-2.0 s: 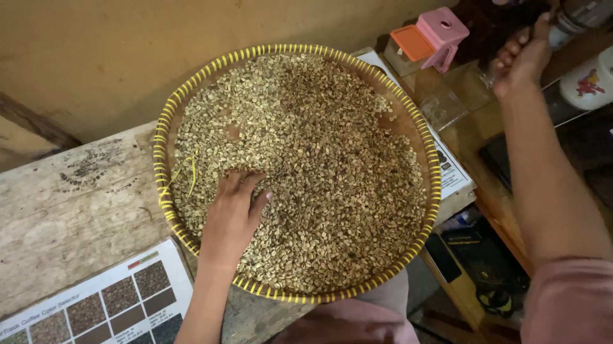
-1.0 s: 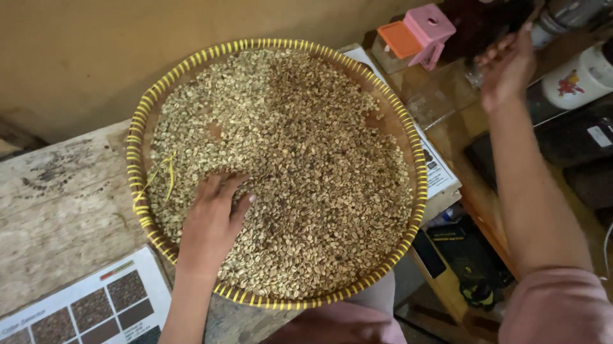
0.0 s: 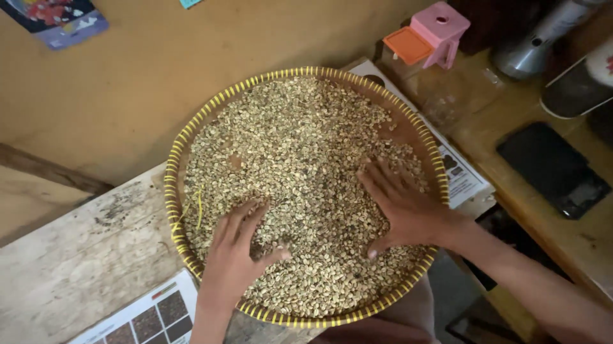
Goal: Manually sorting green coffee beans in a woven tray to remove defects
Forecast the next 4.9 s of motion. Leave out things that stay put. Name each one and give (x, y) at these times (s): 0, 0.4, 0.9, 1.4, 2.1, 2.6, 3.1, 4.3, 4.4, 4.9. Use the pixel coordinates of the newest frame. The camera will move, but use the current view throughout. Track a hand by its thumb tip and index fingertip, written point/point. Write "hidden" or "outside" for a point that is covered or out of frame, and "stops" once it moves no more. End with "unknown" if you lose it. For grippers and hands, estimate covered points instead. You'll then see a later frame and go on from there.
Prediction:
pile of green coffee beans: (305, 196) (325, 200) (327, 201) (322, 202) (320, 204) (317, 204) (315, 205) (307, 206) stops
left hand: (291, 256)/(267, 202) (303, 276)/(262, 202) (276, 219)/(283, 171) (275, 209)/(280, 190) (282, 177)/(271, 161) (295, 225)/(295, 191) (315, 227)/(297, 189) (279, 194)/(268, 170) (271, 188)/(256, 167) (256, 176)/(254, 160)
right hand: (365, 257)/(358, 171) (338, 224)/(328, 155) (332, 193)/(298, 181) (327, 251)/(304, 228) (337, 205)/(307, 200) (337, 195)/(323, 163) (305, 174)/(298, 137) (307, 264)/(292, 210) (293, 235)/(282, 187) (287, 257)/(265, 218)

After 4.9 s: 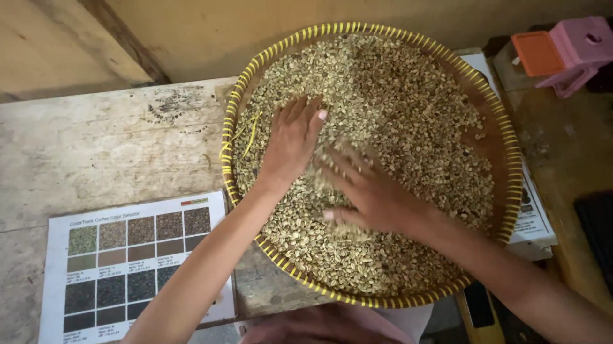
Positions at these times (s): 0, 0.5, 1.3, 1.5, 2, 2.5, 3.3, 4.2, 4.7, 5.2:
left hand: (325, 116)/(322, 98) (317, 141)/(319, 125) (302, 152)/(317, 144) (301, 151)/(319, 144) (306, 149)/(320, 145) (308, 154)/(317, 148) (313, 167)/(320, 165) (315, 169)/(320, 162) (312, 164)/(316, 161) (319, 180)/(321, 173)
right hand: (323, 212)/(313, 164) (360, 170)/(359, 136) (346, 153)/(340, 147) (318, 193)/(317, 183) (314, 216)/(306, 204) (342, 166)/(338, 161) (346, 171)/(343, 166) (348, 174)/(347, 169) (317, 222)/(310, 213) (339, 187)/(337, 183)

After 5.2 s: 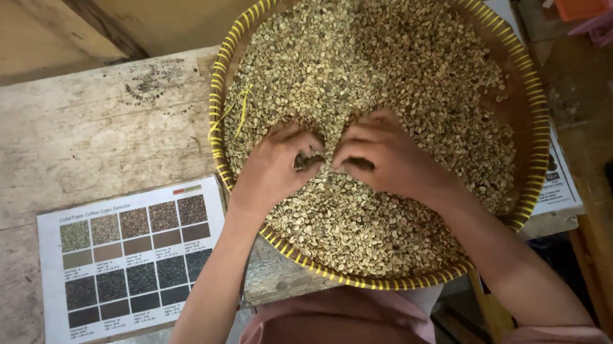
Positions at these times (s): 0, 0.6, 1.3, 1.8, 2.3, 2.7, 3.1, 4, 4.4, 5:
left hand: (319, 162)/(321, 154) (318, 159)/(315, 148) (313, 157)/(313, 150) (323, 176)/(324, 159) (314, 158)/(314, 151) (313, 156)/(313, 149) (313, 156)/(313, 148) (331, 181)/(329, 165) (329, 191)/(328, 181) (334, 184)/(330, 178)
right hand: (341, 169)/(338, 165) (321, 216)/(315, 206) (331, 180)/(330, 175) (351, 153)/(350, 148) (329, 197)/(326, 192) (332, 198)/(330, 191) (336, 197)/(332, 191) (367, 132)/(352, 128) (369, 131)/(350, 124) (365, 125)/(337, 129)

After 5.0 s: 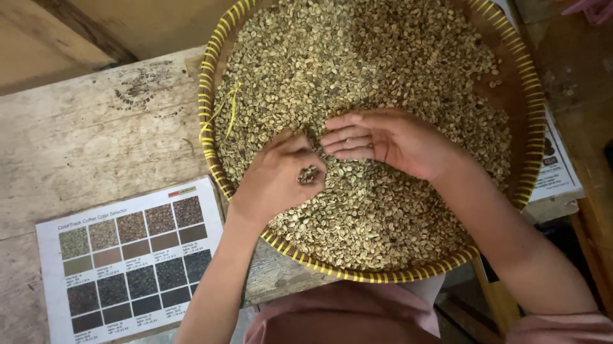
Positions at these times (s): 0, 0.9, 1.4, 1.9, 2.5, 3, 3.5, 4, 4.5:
left hand: (325, 179)/(320, 173) (350, 204)/(351, 169) (338, 191)/(340, 168) (305, 155)/(313, 151) (315, 170)/(321, 165) (291, 145)/(302, 143) (291, 141)/(291, 139) (292, 145)/(294, 140) (293, 148)/(301, 145)
right hand: (352, 118)/(326, 123) (362, 116)/(346, 97) (354, 126)/(333, 113) (341, 162)/(338, 156) (352, 158)/(344, 149) (349, 138)/(341, 127) (337, 187)/(323, 180) (344, 172)/(330, 157) (345, 151)/(337, 145)

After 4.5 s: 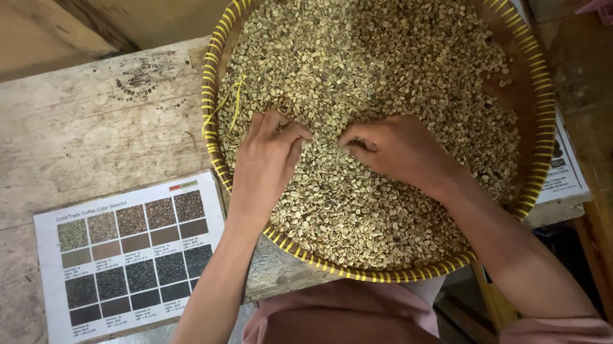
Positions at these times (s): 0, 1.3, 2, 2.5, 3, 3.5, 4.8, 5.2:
left hand: (299, 143)/(307, 140) (308, 143)/(318, 141) (303, 151)/(311, 151) (304, 151)/(313, 146) (315, 151)/(320, 143) (314, 151)/(316, 147) (307, 143)/(309, 141) (307, 142)/(310, 138)
right hand: (352, 148)/(343, 142) (350, 144)/(340, 139) (330, 152)/(324, 148) (351, 131)/(344, 123) (379, 110)/(379, 124) (367, 109)/(363, 127) (342, 137)/(342, 132) (347, 139)/(340, 140)

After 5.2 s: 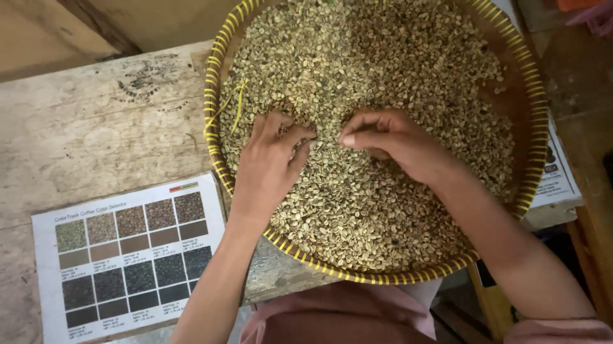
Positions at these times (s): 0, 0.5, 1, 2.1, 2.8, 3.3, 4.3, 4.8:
right hand: (346, 141)/(340, 143) (361, 124)/(352, 134) (371, 126)/(357, 123) (340, 155)/(335, 144) (352, 153)/(337, 144) (362, 139)/(349, 135) (330, 162)/(320, 165) (321, 166)/(315, 168)

